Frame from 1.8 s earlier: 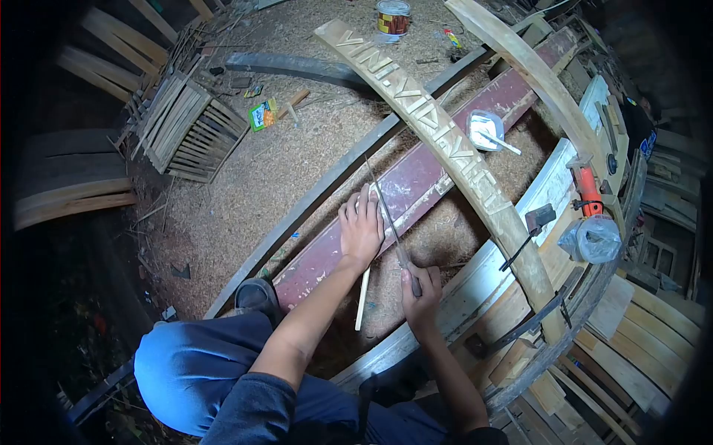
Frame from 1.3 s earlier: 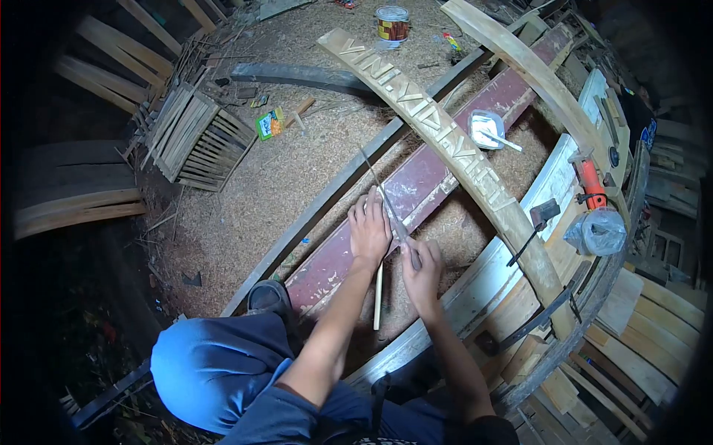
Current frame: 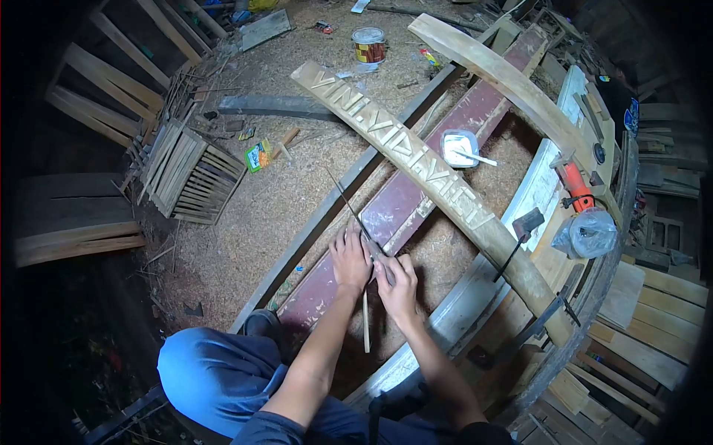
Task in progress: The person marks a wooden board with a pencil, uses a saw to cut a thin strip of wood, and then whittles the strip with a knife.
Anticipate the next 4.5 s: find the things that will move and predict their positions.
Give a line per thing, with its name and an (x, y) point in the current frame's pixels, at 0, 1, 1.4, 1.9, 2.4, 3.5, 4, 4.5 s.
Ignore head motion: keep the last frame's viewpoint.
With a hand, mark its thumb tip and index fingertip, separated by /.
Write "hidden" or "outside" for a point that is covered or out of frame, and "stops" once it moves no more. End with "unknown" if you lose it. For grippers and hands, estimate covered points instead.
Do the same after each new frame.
small narrow hand saw: (364, 230) (364, 232) (372, 233) (378, 251) (364, 229) (382, 258) (368, 236) (370, 246)
right hand: (381, 265)/(384, 260) (379, 267)/(382, 261) (386, 261)/(388, 255) (388, 278)/(392, 272) (375, 259)/(378, 251) (396, 290)/(399, 276) (382, 267)/(381, 248) (386, 279)/(384, 260)

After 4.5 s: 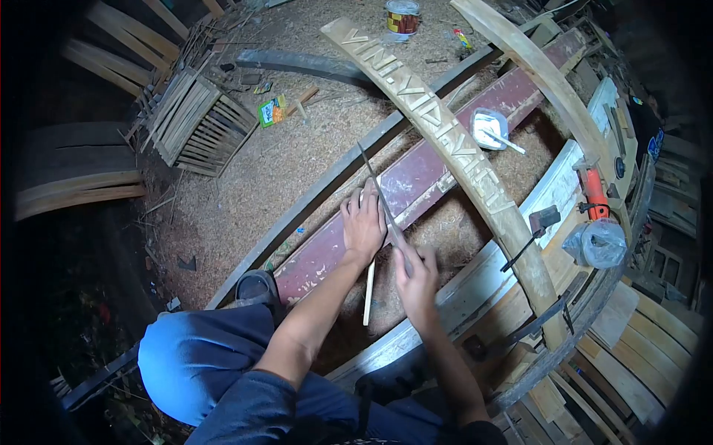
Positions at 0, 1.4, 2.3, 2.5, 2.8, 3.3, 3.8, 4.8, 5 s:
small narrow hand saw: (387, 212) (380, 197) (392, 220) (386, 201) (385, 196) (392, 217) (383, 200) (390, 220) (382, 202)
right hand: (399, 250)/(400, 230) (394, 234)/(395, 216) (400, 249)/(400, 229) (397, 238)/(397, 218) (396, 224)/(397, 205) (400, 249)/(402, 233) (395, 230)/(396, 211) (398, 250)/(400, 229) (394, 227)/(394, 204)

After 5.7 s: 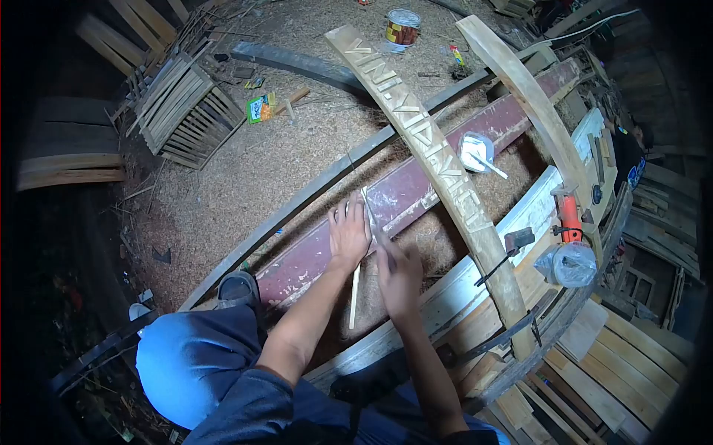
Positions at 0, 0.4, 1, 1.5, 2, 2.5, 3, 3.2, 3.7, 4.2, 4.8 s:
small narrow hand saw: (372, 219) (377, 229) (378, 230) (374, 220) (387, 239) (371, 205) (386, 234) (371, 199) (376, 216) (379, 227) (362, 160)
thin pale wooden strip: (358, 269) (357, 271) (358, 269) (358, 268) (359, 268) (358, 267) (359, 267) (359, 267) (358, 267) (357, 268) (322, 222)
left hand: (366, 212)/(359, 195) (365, 215)/(359, 198) (365, 212)/(357, 195) (366, 211)/(358, 196) (367, 210)/(359, 195) (366, 212)/(357, 198) (367, 210)/(359, 197) (368, 210)/(360, 195) (367, 210)/(360, 195) (363, 206)/(354, 186) (340, 173)/(343, 146)
right hand: (384, 248)/(386, 229) (386, 259)/(390, 245) (389, 261)/(391, 242) (382, 251)/(385, 233) (395, 270)/(399, 253) (379, 238)/(383, 220) (393, 266)/(396, 253) (384, 235)/(388, 221) (388, 250)/(391, 236) (391, 263)/(402, 245) (361, 227)/(378, 210)

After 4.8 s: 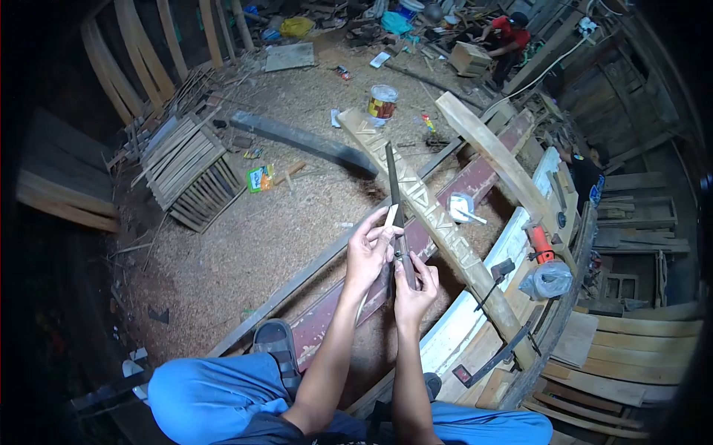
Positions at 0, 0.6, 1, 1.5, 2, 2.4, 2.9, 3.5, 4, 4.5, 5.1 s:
small narrow hand saw: (398, 217) (433, 218) (478, 247) (478, 252) (473, 254) (473, 255) (466, 255) (455, 255) (446, 253) (437, 254) (434, 249)
thin pale wooden strip: (375, 261) (426, 260) (459, 280) (454, 281) (388, 275) (389, 272) (400, 302) (386, 315) (381, 313) (371, 314) (380, 319)
left hand: (390, 225)/(387, 207) (435, 263)/(437, 238) (467, 285)/(472, 262) (462, 288)/(471, 271) (450, 286)/(461, 273) (450, 288)/(461, 275) (457, 285)/(462, 276) (455, 284)/(456, 278) (442, 278)/(443, 277) (445, 280)/(441, 283) (450, 281)/(451, 288)
right hand: (400, 264)/(412, 251) (448, 253)/(448, 245) (475, 279)/(479, 268) (476, 282)/(485, 267) (476, 286)/(481, 271) (480, 285)/(480, 274) (477, 284)/(476, 273) (468, 276)/(466, 268) (471, 270)/(462, 267) (462, 270)/(448, 278) (468, 276)/(452, 282)

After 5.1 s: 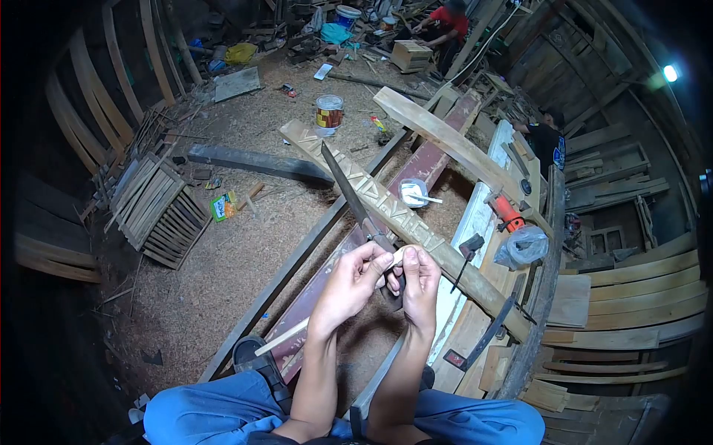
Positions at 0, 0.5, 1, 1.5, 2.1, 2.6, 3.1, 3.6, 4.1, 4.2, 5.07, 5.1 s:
small narrow hand saw: (369, 225) (364, 224) (377, 226) (372, 227) (366, 247) (356, 266) (350, 267) (340, 267) (341, 268) (339, 259) (339, 259) (336, 253)
thin pale wooden strip: (329, 305) (332, 304) (331, 296) (330, 300) (329, 254) (330, 274) (333, 282) (332, 277) (333, 277) (332, 278) (329, 285) (329, 285)
left hand: (391, 254)/(396, 262) (393, 254)/(398, 264) (392, 253)/(394, 261) (390, 250)/(391, 257) (333, 239)/(333, 242) (333, 256)/(328, 254) (335, 258)/(330, 254) (332, 257)/(328, 251) (330, 258)/(327, 250) (332, 257)/(329, 249) (330, 258)/(325, 255) (331, 258)/(326, 255)
right hand: (410, 245)/(396, 255) (412, 246)/(399, 257) (406, 243)/(395, 253) (403, 241)/(392, 245) (372, 265)/(394, 233) (361, 291)/(372, 273) (355, 296)/(363, 281) (349, 298)/(357, 281) (351, 296)/(352, 277) (350, 296)/(353, 276) (346, 289)/(347, 268) (343, 285)/(344, 263)

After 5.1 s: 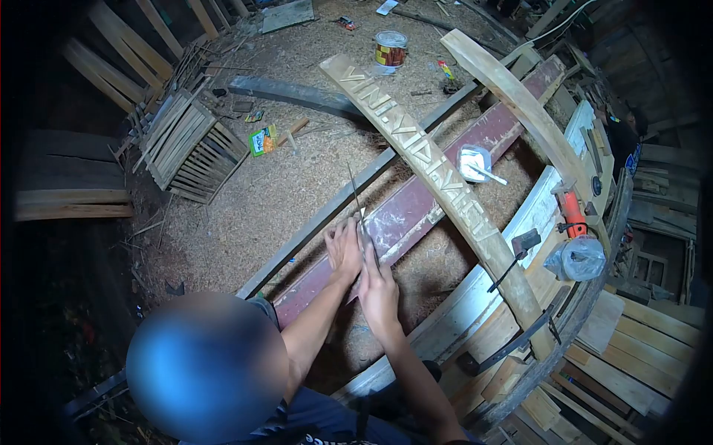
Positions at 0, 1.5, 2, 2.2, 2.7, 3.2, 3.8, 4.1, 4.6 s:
small narrow hand saw: (363, 227) (363, 232) (368, 240) (363, 226) (364, 224) (371, 242) (370, 243) (370, 241) (373, 228)
thin pale wooden strip: (352, 258) (344, 283) (347, 282) (347, 284) (349, 282) (354, 291) (351, 288) stops
right hand: (365, 268)/(371, 242) (362, 270)/(370, 242) (370, 268)/(375, 246) (367, 253)/(373, 232) (369, 255)/(374, 236) (381, 279)/(385, 258) (375, 271)/(379, 247) (379, 277)/(382, 255) (382, 266)/(385, 244)

